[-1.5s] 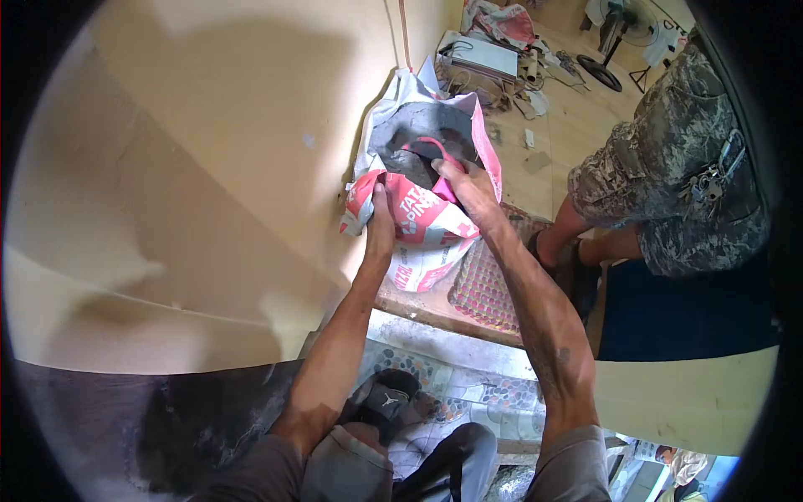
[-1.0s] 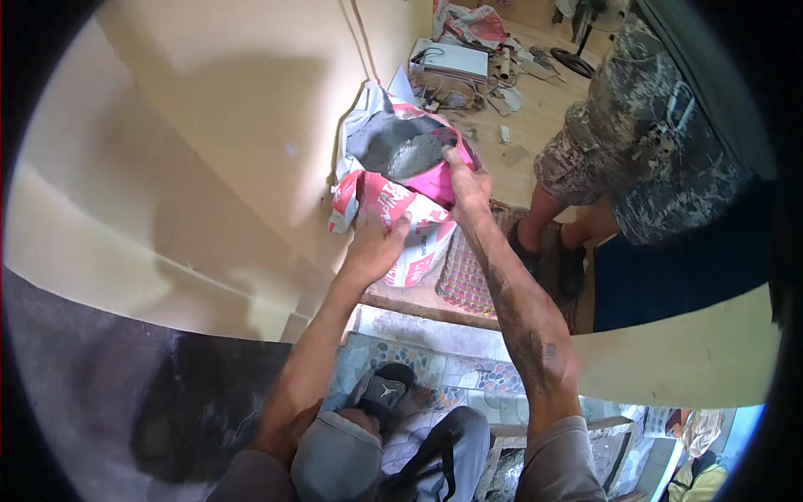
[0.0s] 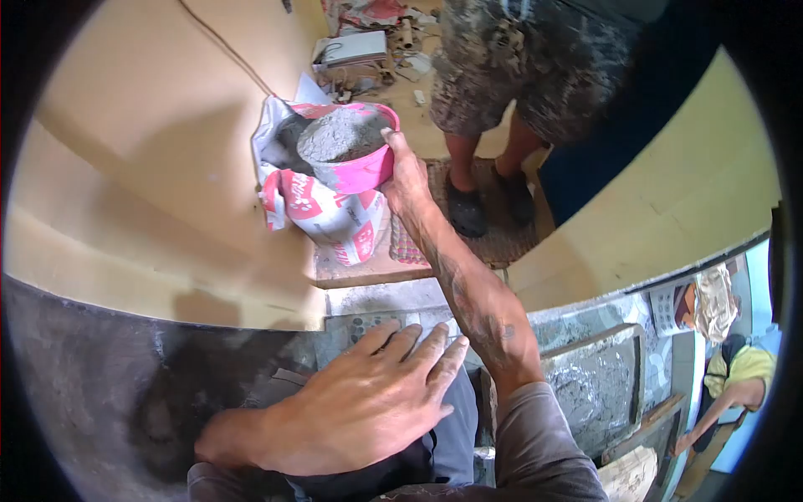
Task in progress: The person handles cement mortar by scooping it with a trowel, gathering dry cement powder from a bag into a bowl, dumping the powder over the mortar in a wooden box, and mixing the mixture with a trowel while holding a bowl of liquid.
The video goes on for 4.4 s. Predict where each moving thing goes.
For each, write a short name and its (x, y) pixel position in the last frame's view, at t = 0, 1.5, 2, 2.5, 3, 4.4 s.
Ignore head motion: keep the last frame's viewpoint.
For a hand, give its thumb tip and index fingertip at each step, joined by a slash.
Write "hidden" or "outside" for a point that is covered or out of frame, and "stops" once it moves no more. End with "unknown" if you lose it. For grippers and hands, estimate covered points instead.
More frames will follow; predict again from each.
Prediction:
pink plastic bowl: (350, 148) (618, 422) (643, 385) (636, 422) (617, 427) (617, 426)
left hand: (441, 417)/(455, 350) (468, 411)/(491, 372) (447, 406)/(463, 363) (450, 406)/(469, 366) (471, 413)/(498, 373) (457, 416)/(487, 378)
right hand: (385, 130)/(378, 135) (625, 417)/(633, 431) (651, 377)/(657, 396) (635, 413)/(650, 426) (614, 426)/(633, 431) (612, 425)/(632, 429)

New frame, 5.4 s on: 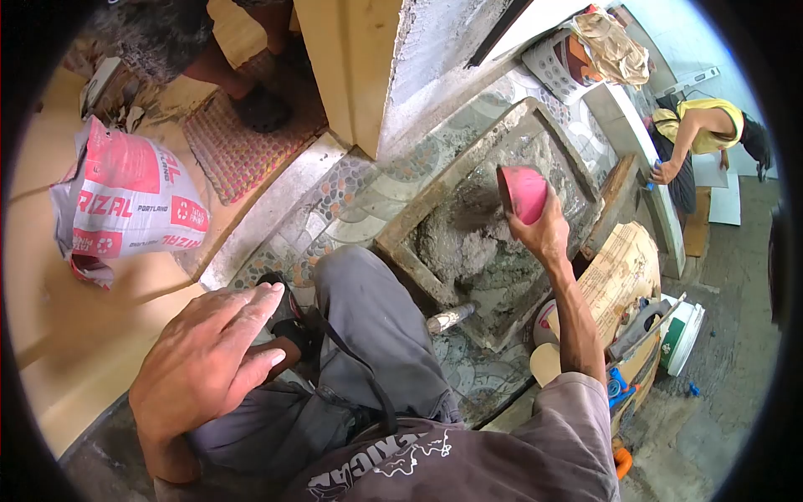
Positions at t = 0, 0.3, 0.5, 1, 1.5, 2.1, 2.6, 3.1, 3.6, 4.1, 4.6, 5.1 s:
pink plastic bowl: (523, 196) (524, 207) (542, 209) (493, 189) (477, 202) (476, 206) (467, 198) (489, 203) (241, 175) (74, 194) hidden hidden
left hand: (276, 361)/(272, 288) (291, 355)/(292, 282) (289, 353)/(291, 282) (270, 358)/(272, 285) (278, 355)/(271, 290) (274, 355)/(267, 293) (271, 350)/(263, 285) (303, 330)/(306, 268) (315, 350)/(302, 337) (302, 356)/(308, 339) (303, 307)/(303, 274) (495, 269)/(500, 241)
right hand: (514, 215)/(554, 180) (518, 232)/(556, 198) (529, 236)/(563, 205) (483, 231)/(493, 194) (477, 237)/(478, 199) (475, 243)/(473, 205) (467, 231)/(460, 198) (492, 238)/(521, 199) (307, 152)/(301, 133) (70, 164)/(102, 164) (334, 180)/(353, 159) (466, 304)/(455, 312)

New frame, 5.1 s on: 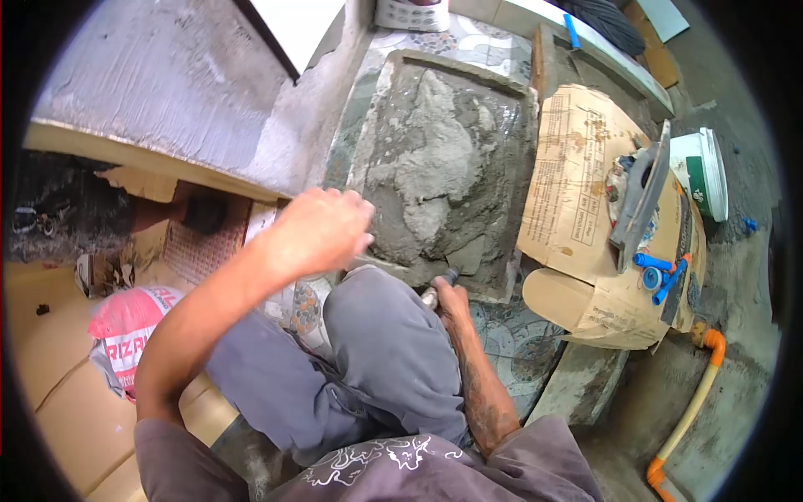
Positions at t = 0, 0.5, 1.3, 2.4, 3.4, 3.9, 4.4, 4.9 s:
mortar trowel: (445, 281) (467, 182) (433, 219) (450, 211) (431, 270) (409, 193) (445, 204) (464, 203)
left hand: (361, 245)/(358, 215) (353, 233)/(360, 206) (377, 312)/(386, 299) (377, 283)/(386, 274) (369, 303)/(387, 287) (362, 288)/(373, 277) (368, 287)/(381, 283) (370, 297)/(386, 282)
right hand: (435, 276)/(433, 287) (455, 207)/(475, 207) (427, 259)/(443, 246) (437, 249)/(454, 243) (413, 291)/(431, 293) (404, 198)/(402, 203) (467, 218)/(477, 241) (478, 218)/(480, 242)

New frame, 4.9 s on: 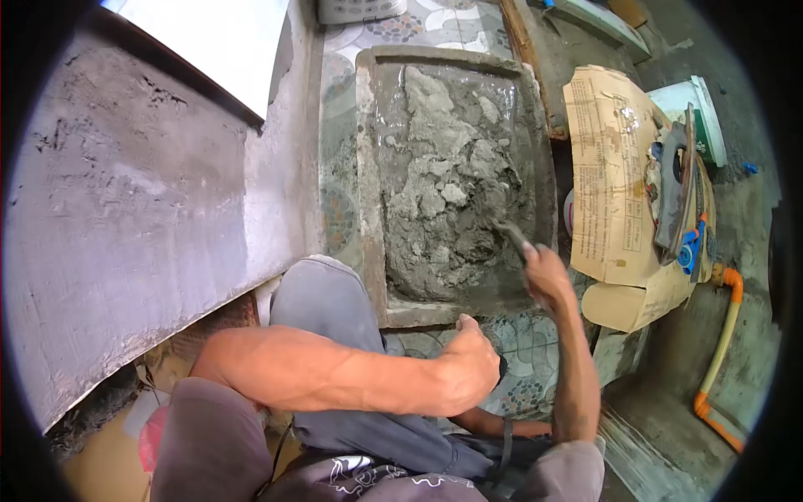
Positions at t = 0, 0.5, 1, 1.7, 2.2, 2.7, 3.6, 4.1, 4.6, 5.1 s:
mortar trowel: (508, 231) (498, 235) (503, 244) (525, 117) (510, 164) (537, 136) (523, 202) (494, 103) (493, 131) (487, 214)
left hand: (457, 383)/(465, 358) (458, 372)/(465, 354) (472, 357)/(474, 342) (417, 381)/(411, 346) (434, 373)/(429, 355) (449, 373)/(448, 345) (460, 373)/(459, 346) (425, 393)/(421, 352) (441, 372)/(436, 333) (453, 334)/(450, 314)
right hand: (526, 244)/(528, 264) (501, 246)/(502, 266) (514, 264)/(528, 275) (526, 134)/(532, 132) (523, 193)/(533, 178) (543, 150)/(549, 144) (536, 215)/(543, 201) (507, 116)/(513, 106) (507, 142)/(512, 126) (512, 239)/(517, 226)

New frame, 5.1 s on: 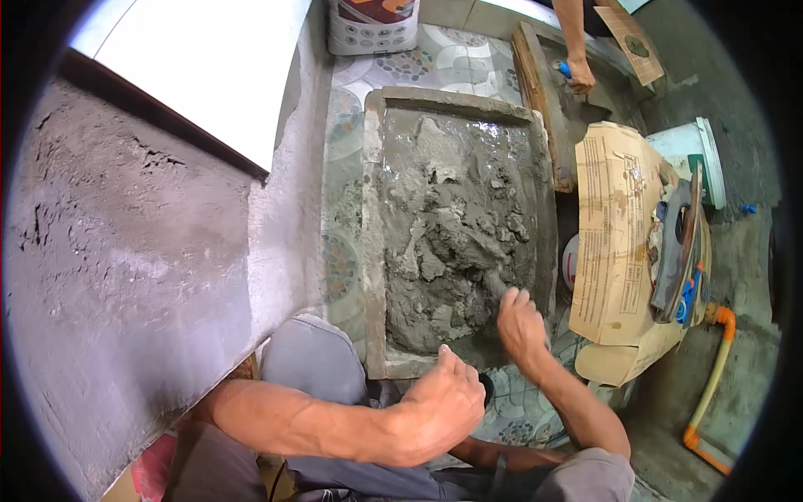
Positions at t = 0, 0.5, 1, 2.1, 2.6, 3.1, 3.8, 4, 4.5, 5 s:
mortar trowel: (489, 275) (499, 273) (471, 263) (543, 206) (494, 137) (477, 163) (507, 140) (502, 170) (489, 273) (480, 290)
left hand: (454, 406)/(452, 387) (453, 399)/(454, 381) (456, 408)/(458, 390) (450, 430)/(455, 398) (408, 461)/(405, 420) (431, 459)/(427, 420) (408, 461)/(404, 418) (420, 452)/(418, 417) (445, 406)/(445, 391) (440, 410)/(446, 390)
right hand: (512, 300)/(518, 287) (499, 311)/(510, 309) (472, 299)/(483, 303) (560, 232)/(569, 224) (518, 154)/(521, 139) (503, 173)/(501, 155) (525, 161)/(528, 148) (517, 184)/(517, 169) (519, 297)/(520, 289) (491, 306)/(500, 306)

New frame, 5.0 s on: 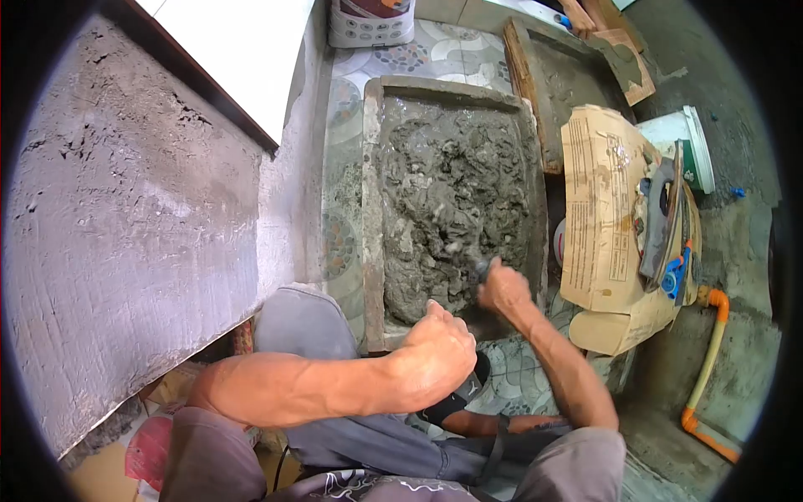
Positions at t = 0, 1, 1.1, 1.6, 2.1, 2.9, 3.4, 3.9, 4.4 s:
mortar trowel: (474, 261) (524, 203) (528, 211) (491, 295) (512, 285) (473, 304) (499, 251) (544, 283) (477, 328)
left hand: (440, 364)/(445, 345) (439, 369)/(442, 352) (442, 369)/(444, 351) (439, 373)/(447, 355) (468, 380)/(470, 367) (457, 405)/(458, 389) (450, 389)/(450, 372) (441, 414)/(455, 391) (436, 423)/(435, 397)
right hand: (485, 276)/(494, 276) (531, 222)/(534, 218) (538, 234)/(540, 230) (476, 313)/(497, 311) (510, 318)/(524, 306) (448, 329)/(447, 333) (507, 287)/(517, 269) (557, 323)/(567, 300) (486, 339)/(500, 338)

